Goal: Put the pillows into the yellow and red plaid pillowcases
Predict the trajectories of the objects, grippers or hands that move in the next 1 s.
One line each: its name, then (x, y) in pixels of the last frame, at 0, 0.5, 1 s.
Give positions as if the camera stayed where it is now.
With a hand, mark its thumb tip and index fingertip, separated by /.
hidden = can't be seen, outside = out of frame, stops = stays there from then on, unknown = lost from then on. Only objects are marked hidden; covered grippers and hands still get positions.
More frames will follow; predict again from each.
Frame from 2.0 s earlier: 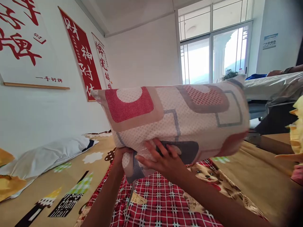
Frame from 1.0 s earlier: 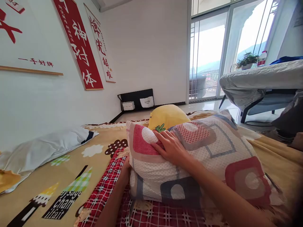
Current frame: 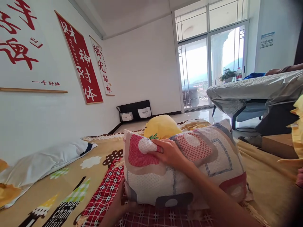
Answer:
white pillow with geometric pattern: (185, 167) (208, 159) (219, 175)
left hand: (131, 202)/(126, 179) (147, 179)/(136, 166) unknown
right hand: (149, 150)/(149, 144) (174, 151)/(170, 135) (147, 170)/(143, 165)

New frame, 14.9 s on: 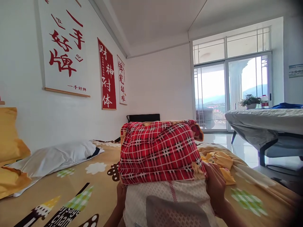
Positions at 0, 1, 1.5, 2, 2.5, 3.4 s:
white pillow with geometric pattern: (166, 202) (164, 214) (167, 203) (166, 206) outside (170, 218)
red plaid pillowcase: (160, 151) (160, 160) (162, 154) (152, 160) (150, 171) (154, 151)
left hand: (126, 181)/(127, 184) (136, 189)/(140, 189) (128, 174)/(128, 167) (117, 194)/(124, 188) (114, 206)/(117, 200) (155, 180)/(154, 189)
right hand: (203, 170)/(195, 163) (198, 194)/(194, 201) (204, 180)/(209, 192) (192, 160)/(188, 151) (195, 198)/(186, 189) (191, 168)/(182, 163)

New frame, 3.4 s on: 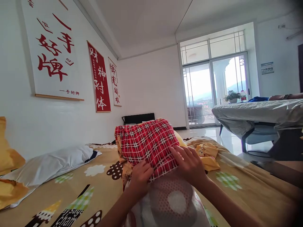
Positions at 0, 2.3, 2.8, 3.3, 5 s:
white pillow with geometric pattern: (163, 197) (158, 204) (157, 178) (157, 173) (160, 170)
red plaid pillowcase: (149, 146) (144, 212) (144, 212) (144, 212) (128, 197)
left hand: (150, 170)/(150, 178) (126, 219)/(126, 206) (142, 161)/(143, 165) (150, 153)/(149, 155) (155, 197)/(157, 189)
right hand: (179, 156)/(172, 153) (198, 226)/(190, 197) unknown

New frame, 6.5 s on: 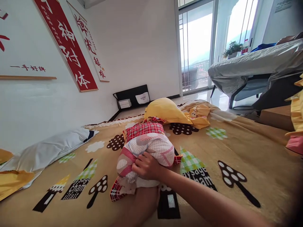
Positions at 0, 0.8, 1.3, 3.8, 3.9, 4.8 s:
white pillow with geometric pattern: (147, 150) (149, 144) (151, 147) hidden (157, 149) (137, 142)
left hand: (157, 187)/(159, 184) (162, 175)/(162, 178) unknown
right hand: (135, 165)/(135, 165) (138, 154)/(139, 155) (147, 161)/(144, 160) unknown

